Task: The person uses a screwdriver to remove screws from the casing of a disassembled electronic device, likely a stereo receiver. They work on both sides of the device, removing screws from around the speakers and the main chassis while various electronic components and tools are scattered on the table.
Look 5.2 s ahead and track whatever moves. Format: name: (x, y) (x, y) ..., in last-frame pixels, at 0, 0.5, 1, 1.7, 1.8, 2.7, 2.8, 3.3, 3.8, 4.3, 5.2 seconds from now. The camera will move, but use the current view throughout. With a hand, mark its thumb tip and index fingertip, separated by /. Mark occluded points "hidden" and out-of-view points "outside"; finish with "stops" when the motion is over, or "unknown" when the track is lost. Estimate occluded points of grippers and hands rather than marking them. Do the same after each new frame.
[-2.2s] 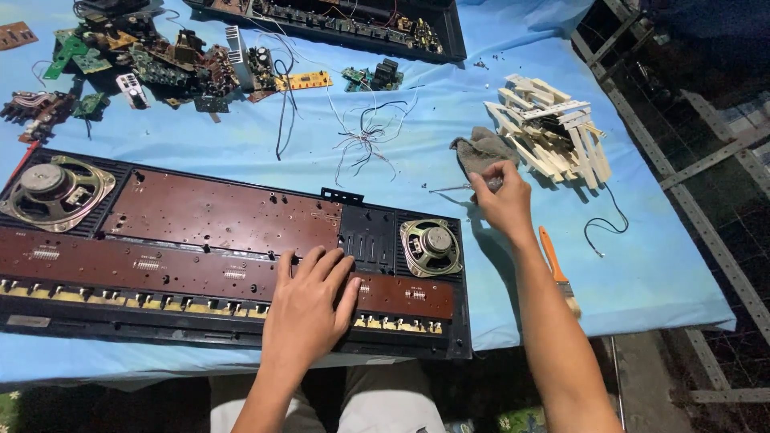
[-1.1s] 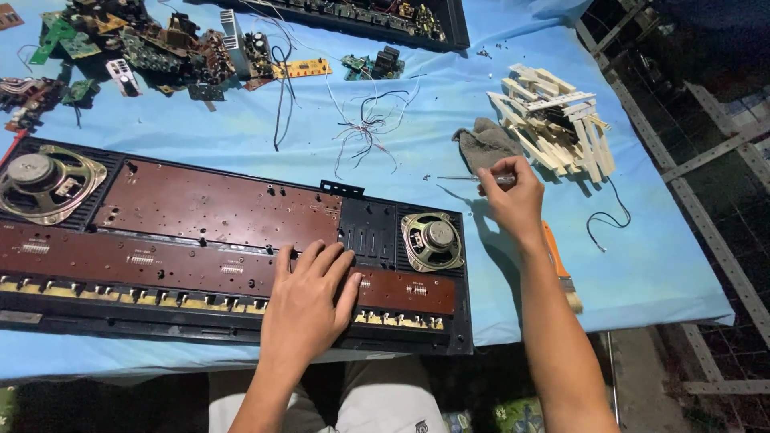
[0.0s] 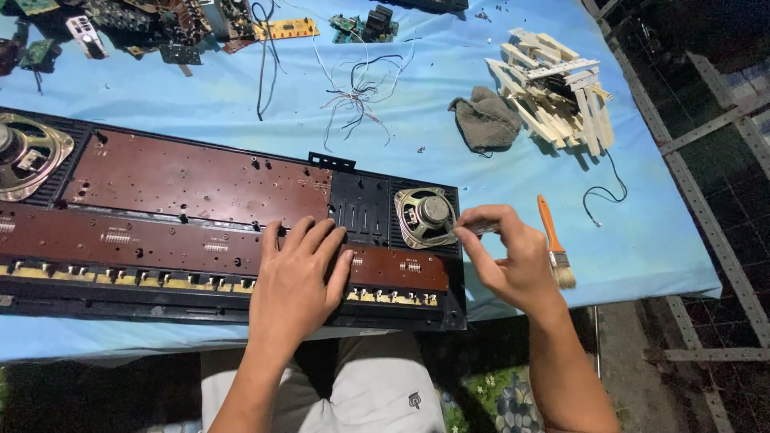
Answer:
screwdriver with clear handle: (473, 227) (454, 232) (451, 232) (453, 232) (454, 231) (453, 231) (451, 231) (446, 229) (441, 227) (436, 225) hidden
right hand: (459, 228)/(463, 220) (439, 235)/(442, 227) (434, 232)/(440, 228) (438, 230)/(444, 225) (440, 230)/(445, 227) (438, 229)/(444, 226) (435, 230)/(442, 226) (431, 239)/(437, 239) (437, 239)/(436, 229) (423, 237)/(438, 219) (427, 222)/(443, 218)

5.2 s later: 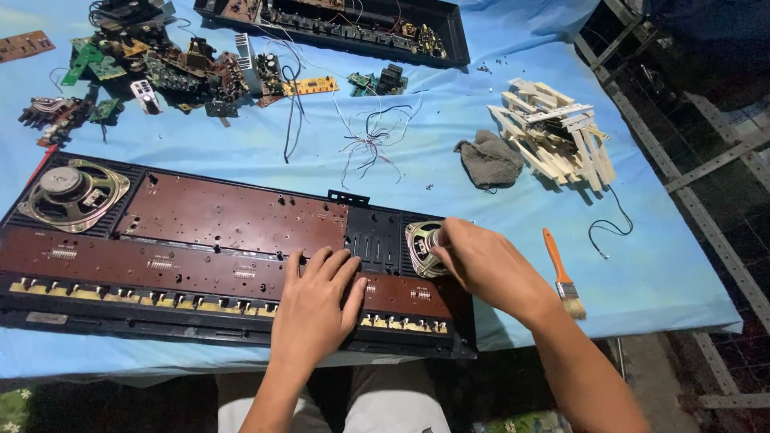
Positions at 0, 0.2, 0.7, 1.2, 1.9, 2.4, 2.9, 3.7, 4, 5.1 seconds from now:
right hand: (435, 253)/(449, 249) (442, 265)/(446, 265) (433, 263)/(449, 249) (440, 252)/(454, 248) (434, 263)/(449, 249) (441, 253)/(458, 250) (440, 258)/(446, 251) (443, 259)/(452, 253) (442, 255)/(460, 248) (445, 263)/(445, 259)

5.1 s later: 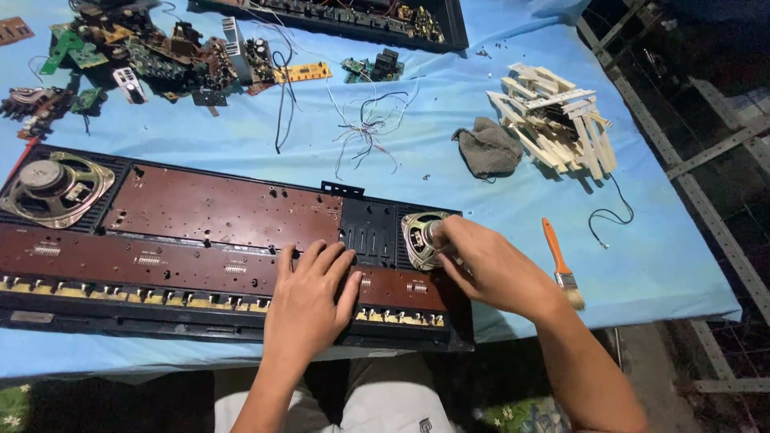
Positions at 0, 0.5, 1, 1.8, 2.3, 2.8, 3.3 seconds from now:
screwdriver with clear handle: (444, 248) (457, 239) (506, 264) (509, 246) hidden hidden hidden
small metal-framed speaker: (425, 239) (425, 239) (425, 239) (425, 239) (425, 239) (425, 239) (459, 214)
right hand: (442, 255)/(443, 251) (452, 242)/(449, 237) (427, 268)/(419, 259) (426, 254)/(419, 250) (434, 179)/(433, 175) (436, 217)/(439, 198) (458, 226)/(467, 199)

